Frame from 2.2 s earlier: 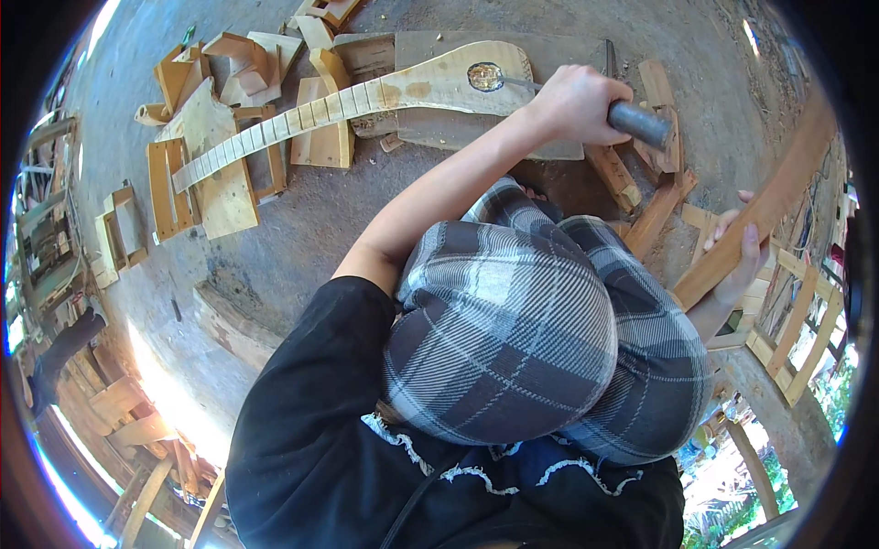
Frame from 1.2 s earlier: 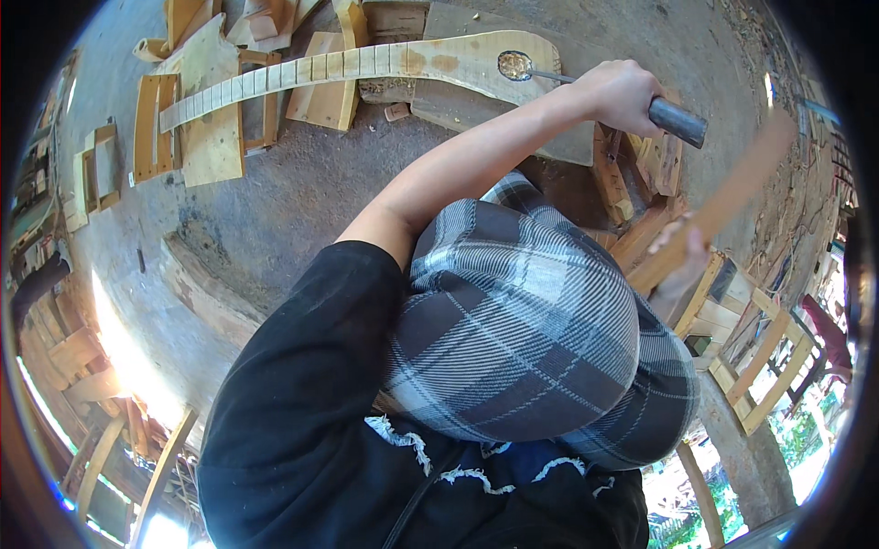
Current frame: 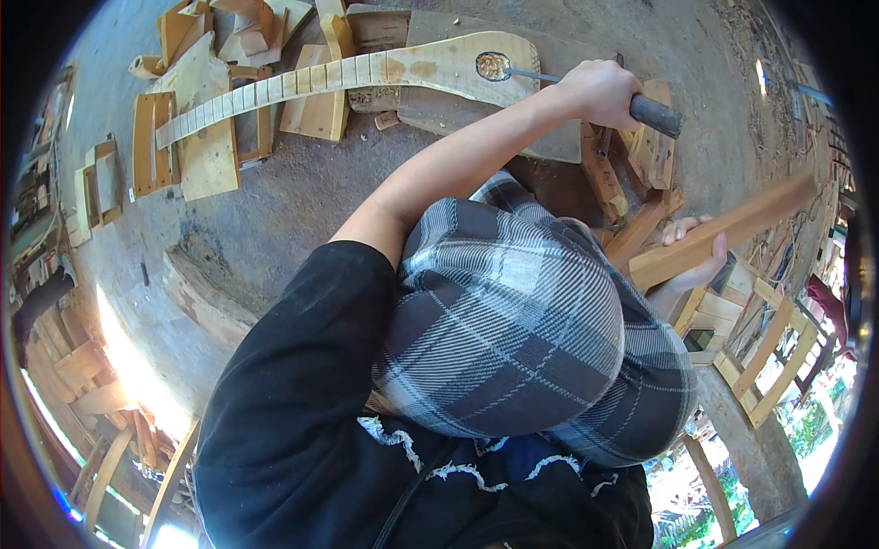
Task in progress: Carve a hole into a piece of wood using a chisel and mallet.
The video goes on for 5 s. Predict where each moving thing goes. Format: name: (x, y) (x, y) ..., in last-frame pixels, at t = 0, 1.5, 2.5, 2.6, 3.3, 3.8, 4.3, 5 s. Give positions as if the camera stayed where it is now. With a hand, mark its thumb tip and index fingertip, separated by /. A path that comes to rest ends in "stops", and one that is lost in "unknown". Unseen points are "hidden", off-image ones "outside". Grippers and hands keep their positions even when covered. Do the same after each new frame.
chisel with dark handle: (643, 110) (617, 130) (682, 313) (689, 274) (660, 176) (664, 202) (657, 193) (618, 135)
long wooden stick mallet: (725, 231) (661, 172) (745, 230) (745, 224) (745, 231) (756, 238) (750, 240) (678, 158)
left hand: (633, 125)/(630, 107) (610, 141)/(611, 122) (663, 289)/(721, 287) (653, 276)/(714, 269) (640, 207)/(677, 163) (637, 221)/(677, 183) (633, 214)/(668, 172) (601, 138)/(624, 125)
right hand: (709, 232)/(692, 213) (643, 190)/(634, 188) (731, 238)/(718, 224) (727, 233)/(714, 220) (728, 240)/(716, 224) (737, 250)/(723, 229) (732, 251)/(720, 228) (646, 197)/(674, 174)

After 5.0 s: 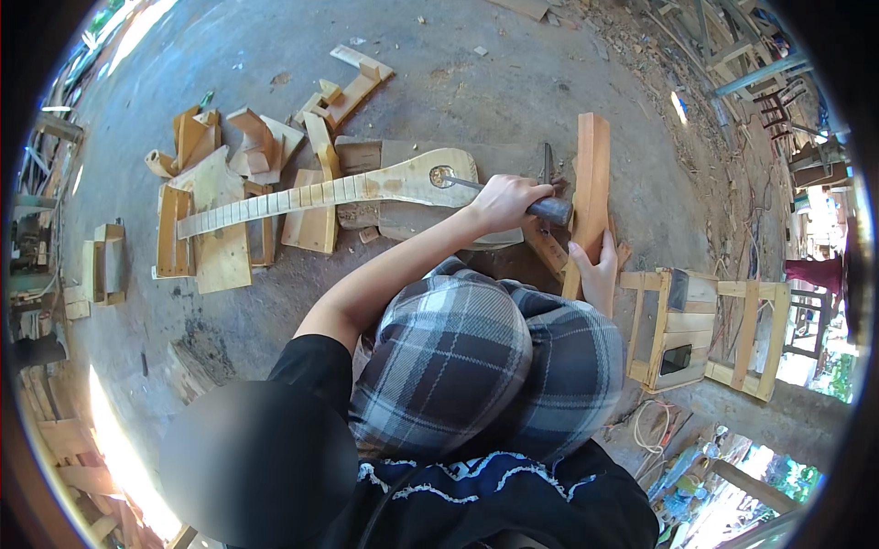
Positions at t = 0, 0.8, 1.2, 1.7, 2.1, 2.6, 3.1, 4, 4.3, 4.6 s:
chisel with dark handle: (541, 207) (548, 206) (549, 202) (555, 193) (558, 187) (553, 178) (557, 176) (555, 164) stops
long wooden stick mallet: (591, 206) (616, 221) (595, 222) (631, 235) (631, 239) (579, 220) (598, 224) (628, 233) (613, 227) (582, 216)
left hand: (530, 214)/(544, 198) (537, 220)/(547, 208) (543, 212)/(550, 200) (546, 203)/(551, 192) (548, 199)/(554, 188) (547, 192)/(550, 181) (547, 189)/(552, 177) (549, 179)/(551, 164) stops
right hand: (573, 245)/(594, 220) (593, 253)/(616, 234) (575, 258)/(585, 243) (600, 257)/(600, 243) (597, 253)/(595, 242) (581, 250)/(578, 245) (590, 247)/(584, 249) (608, 243)/(603, 243) (600, 245)/(593, 247) (577, 244)/(574, 246)

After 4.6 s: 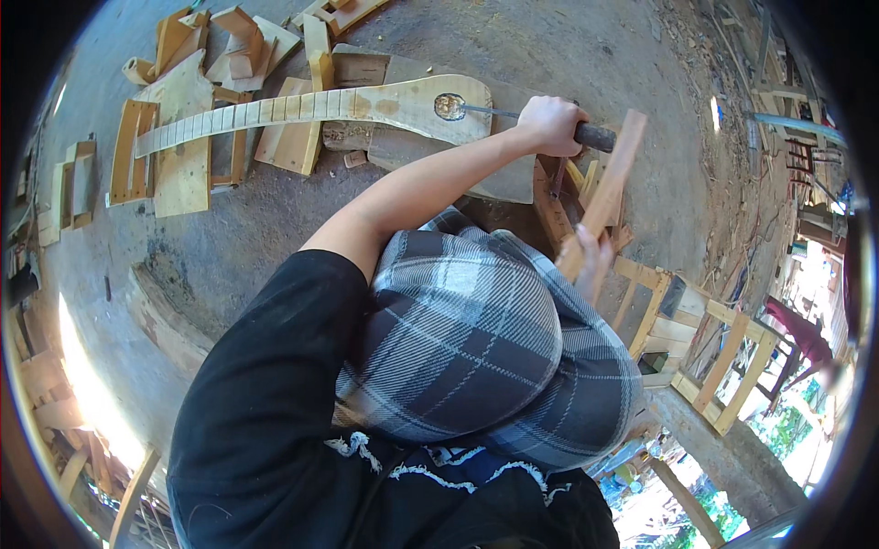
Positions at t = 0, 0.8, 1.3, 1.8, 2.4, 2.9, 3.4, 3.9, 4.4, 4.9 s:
long wooden stick mallet: (606, 196) (609, 202) (619, 205) (633, 212) (622, 214) (608, 202) (653, 227) (662, 241) (601, 202) (631, 211)
right hand: (593, 226)/(587, 224) (594, 228)/(587, 229) (599, 234)/(596, 228) (612, 240)/(609, 231) (601, 244)/(598, 239) (595, 240)/(592, 238) (622, 239)/(617, 233) (629, 242)/(621, 235) (591, 229)/(587, 227) (614, 225)/(610, 226)

